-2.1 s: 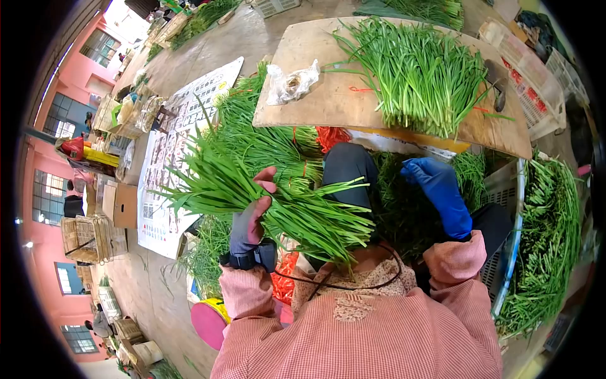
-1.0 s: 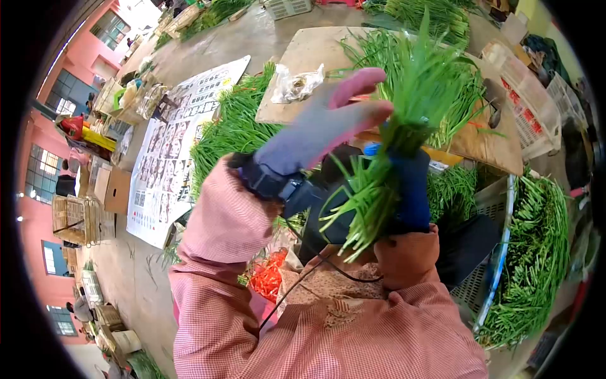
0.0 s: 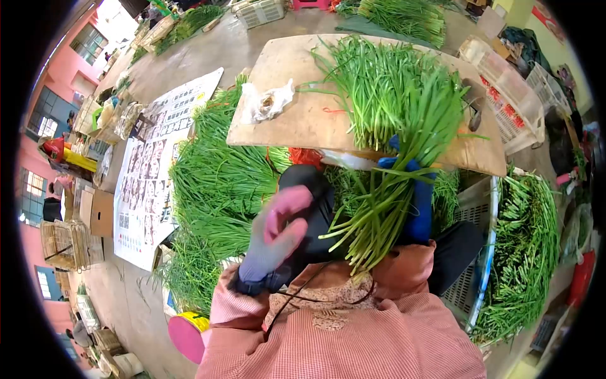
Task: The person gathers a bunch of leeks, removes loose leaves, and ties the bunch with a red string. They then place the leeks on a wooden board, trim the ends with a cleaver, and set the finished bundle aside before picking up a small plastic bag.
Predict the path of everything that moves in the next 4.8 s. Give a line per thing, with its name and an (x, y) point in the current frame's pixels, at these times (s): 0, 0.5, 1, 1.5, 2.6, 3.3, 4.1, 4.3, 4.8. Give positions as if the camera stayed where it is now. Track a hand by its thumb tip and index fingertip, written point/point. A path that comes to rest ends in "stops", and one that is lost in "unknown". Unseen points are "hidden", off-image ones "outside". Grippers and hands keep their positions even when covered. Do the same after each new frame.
bunch of green leeks: (405, 169) (394, 164) (365, 164) (362, 166) (355, 160) (352, 157) (363, 156) stops
left hand: (305, 222)/(304, 187) (359, 222)/(370, 200) (357, 202)/(367, 199) (355, 215)/(360, 209) (362, 205)/(374, 203) (365, 192)/(374, 190) (371, 195)/(386, 192) (368, 196)/(385, 191) (377, 208)/(384, 201)
right hand: (412, 158)/(398, 142) (399, 166)/(383, 156) (390, 210)/(390, 207) (377, 203)/(374, 206) (368, 196)/(380, 198) (409, 213)/(410, 224) (382, 205)/(384, 218) (381, 205)/(382, 219) (384, 158)/(385, 151)

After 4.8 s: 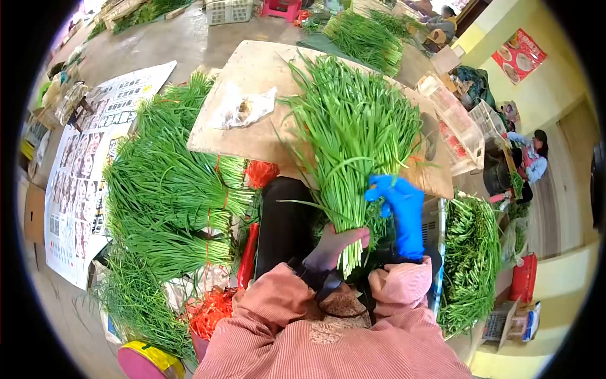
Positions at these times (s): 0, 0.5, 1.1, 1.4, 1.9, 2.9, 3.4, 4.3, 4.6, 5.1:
bunch of green leeks: (344, 178) (345, 185) (346, 189) (348, 189) (351, 190) (350, 185) (347, 185) (357, 182) (356, 177) (357, 175)
left hand: (363, 229)/(366, 223) (362, 226)/(364, 223) (350, 217)/(365, 221) (350, 220)/(365, 222) (360, 222)/(370, 216) (359, 219)/(369, 222) (360, 218)/(366, 214) (370, 231)/(377, 218) stops
right hand: (377, 184)/(374, 177) (427, 192)/(427, 185) (363, 228)/(368, 231) (359, 231)/(368, 230) (360, 230)/(368, 226) (377, 221)/(373, 227) (405, 233)/(403, 238) (367, 254)/(359, 264) (377, 271)/(377, 276) (360, 215)/(364, 217)

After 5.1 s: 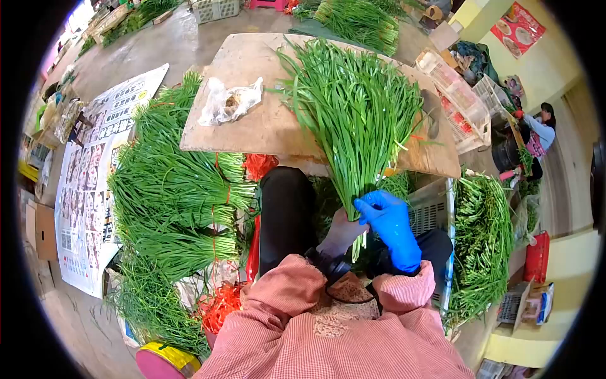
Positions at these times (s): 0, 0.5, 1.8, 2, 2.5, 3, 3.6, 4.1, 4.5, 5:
bunch of green leeks: (354, 159) (353, 164) (349, 160) (361, 158) (361, 168) (358, 180) (351, 180) stops
left hand: (373, 217)/(371, 209) (374, 219)/(373, 211) (361, 211)/(361, 206) (369, 222)/(366, 207) (368, 232)/(362, 214) (365, 229)/(368, 216) (366, 233)/(368, 222) (371, 237)/(370, 225) (369, 236)/(368, 225) (368, 232)/(366, 223)
right hand: (358, 202)/(362, 203) (361, 187)/(363, 193) (329, 238)/(326, 219) (371, 219)/(382, 198) (372, 213)/(368, 208) (375, 210)/(373, 208) (370, 209)/(366, 213) (383, 184)/(383, 193) (387, 189)/(384, 192) (407, 204)/(402, 205)

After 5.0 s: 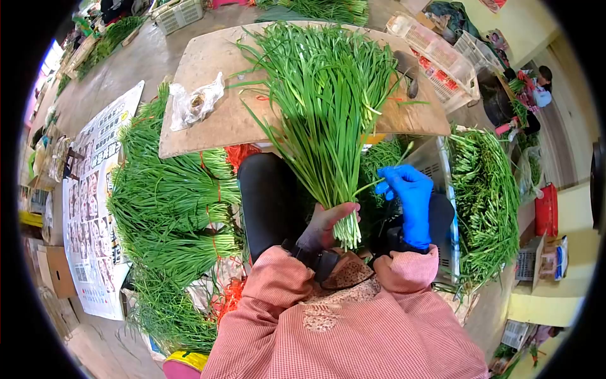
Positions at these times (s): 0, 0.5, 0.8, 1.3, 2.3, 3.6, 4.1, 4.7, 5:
bunch of green leeks: (328, 153) (331, 155) (328, 155) (328, 154) (332, 152) (328, 159) (329, 161) (334, 159) (340, 164)
left hand: (352, 204)/(351, 196) (353, 198)/(356, 196) (351, 194)/(360, 193) (350, 195)/(357, 184) (345, 192)/(354, 183) (345, 204)/(353, 190) (341, 199)/(353, 190) (351, 203)/(361, 195) (348, 197)/(368, 193)
right hand: (387, 168)/(384, 170) (335, 302)/(342, 269) (350, 210)/(350, 220) (354, 184)/(360, 191) (353, 204)/(354, 195) (368, 186)/(368, 192) (380, 192)/(375, 193) (385, 202)/(382, 203) (332, 273)/(334, 275)

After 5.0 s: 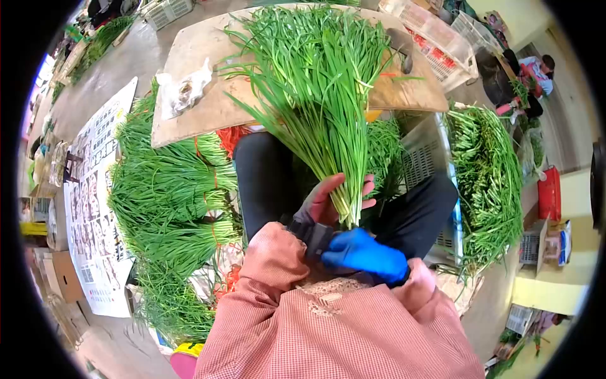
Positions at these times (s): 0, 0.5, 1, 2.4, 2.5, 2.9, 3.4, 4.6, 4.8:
bunch of green leeks: (331, 140) (325, 133) (317, 126) (307, 124) (303, 127) (306, 128) (303, 125) (296, 130) (301, 128)
left hand: (341, 173)/(362, 169) (329, 177)/(357, 174) (342, 196)/(349, 171) (298, 186)/(321, 179) (290, 185)/(314, 173) (294, 184)/(315, 181) (317, 178)/(331, 177) (319, 205)/(319, 183) (324, 204)/(323, 182)
right hand: (327, 254)/(330, 257) (325, 245)/(326, 247) (348, 231)/(345, 238) (319, 184)/(321, 189) (320, 183)/(320, 189) (307, 188)/(322, 196) (314, 192)/(321, 193) (340, 139)/(334, 138) (354, 138)/(348, 137)

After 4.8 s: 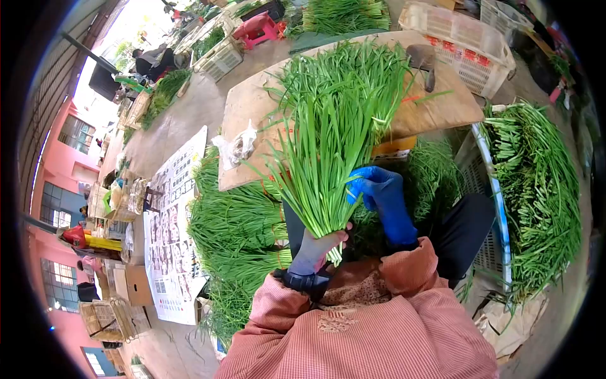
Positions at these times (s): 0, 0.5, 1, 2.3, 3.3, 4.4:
bunch of green leeks: (319, 172) (321, 175) (323, 173) (318, 178) (313, 182) (310, 183)
left hand: (343, 234)/(343, 216) (337, 232)/(334, 220) (337, 231)/(334, 215) (322, 232)/(323, 217) (323, 244)/(322, 229) (320, 237)/(320, 220)
right hand: (356, 177)/(352, 176) (358, 191)/(355, 198) (406, 151)/(398, 141) (357, 210)/(353, 201) (428, 153)/(425, 149) (404, 189)/(410, 201)

